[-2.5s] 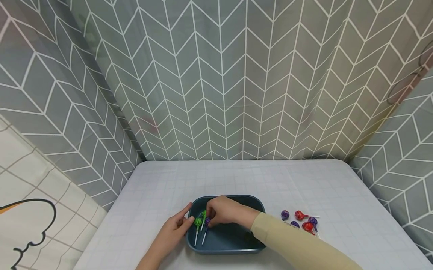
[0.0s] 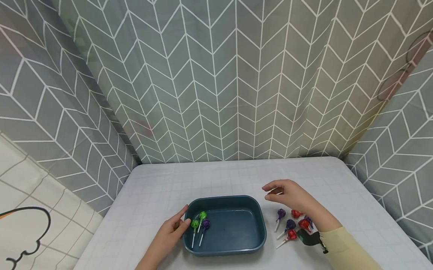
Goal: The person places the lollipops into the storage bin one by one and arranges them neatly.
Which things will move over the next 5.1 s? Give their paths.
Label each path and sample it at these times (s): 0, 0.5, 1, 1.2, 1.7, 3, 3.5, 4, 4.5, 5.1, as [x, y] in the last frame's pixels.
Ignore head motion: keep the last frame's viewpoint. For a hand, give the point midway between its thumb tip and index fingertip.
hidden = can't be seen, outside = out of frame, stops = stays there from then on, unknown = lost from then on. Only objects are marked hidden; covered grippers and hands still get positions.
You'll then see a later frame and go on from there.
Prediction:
purple lollipop: [281, 215] [281, 215] [281, 215] [280, 215] [279, 214] [267, 198] [262, 201] [257, 203] [240, 204] [223, 204]
right hand: [264, 196] [278, 205] [280, 213] [279, 216] [278, 215] [266, 198] [261, 200] [256, 203] [239, 204] [221, 205]

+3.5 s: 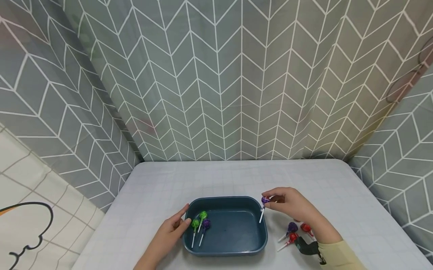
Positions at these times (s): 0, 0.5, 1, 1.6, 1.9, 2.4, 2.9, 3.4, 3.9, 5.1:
purple lollipop: [265, 203] [259, 205] [242, 205] [225, 205] [220, 208] [212, 216] [212, 219] stops
right hand: [263, 202] [258, 204] [241, 205] [222, 206] [217, 209] [209, 216] [209, 221] [210, 223] [209, 224] [213, 214]

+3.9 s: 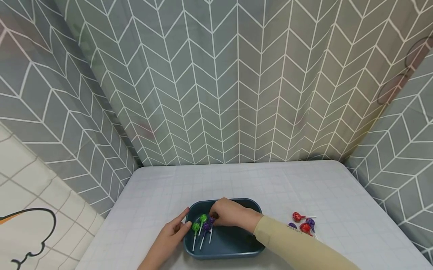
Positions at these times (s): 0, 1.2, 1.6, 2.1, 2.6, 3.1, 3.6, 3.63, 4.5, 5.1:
right hand: [210, 226] [213, 216] [218, 208] [236, 203] [258, 204] [276, 209] [300, 213] [302, 214] [310, 223] [310, 226]

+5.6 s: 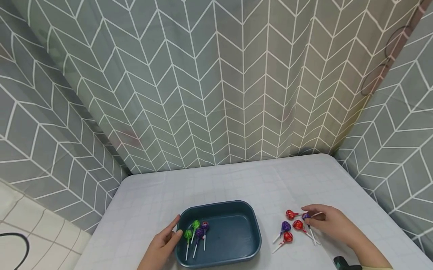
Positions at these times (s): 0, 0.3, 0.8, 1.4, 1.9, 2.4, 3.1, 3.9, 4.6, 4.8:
purple lollipop: [307, 220] [308, 216] [307, 217] [300, 215] [282, 208] [258, 207] [227, 213] [212, 223] [209, 233] [208, 235]
right hand: [303, 218] [304, 214] [304, 217] [299, 215] [282, 208] [257, 206] [224, 214] [209, 224] [206, 236] [205, 238]

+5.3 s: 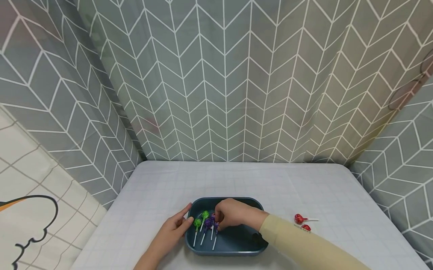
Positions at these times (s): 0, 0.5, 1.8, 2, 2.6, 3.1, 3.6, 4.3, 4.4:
right hand: [216, 230] [216, 231] [241, 205] [255, 203] [289, 207] [292, 222] [294, 225] [296, 233] [295, 233]

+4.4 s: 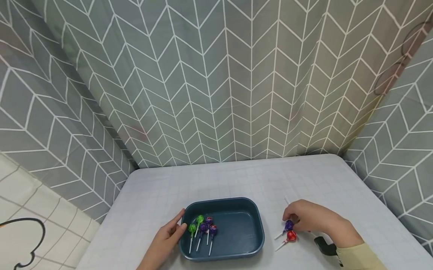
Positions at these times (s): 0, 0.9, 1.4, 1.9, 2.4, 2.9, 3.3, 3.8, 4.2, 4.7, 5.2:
purple lollipop: [288, 227] [285, 217] [282, 210] [284, 207] [283, 206] [281, 202] [275, 201] [253, 202] [235, 202] [220, 208] [215, 217]
right hand: [289, 230] [285, 223] [282, 212] [282, 209] [280, 207] [278, 202] [273, 202] [252, 201] [233, 203] [219, 210] [213, 219]

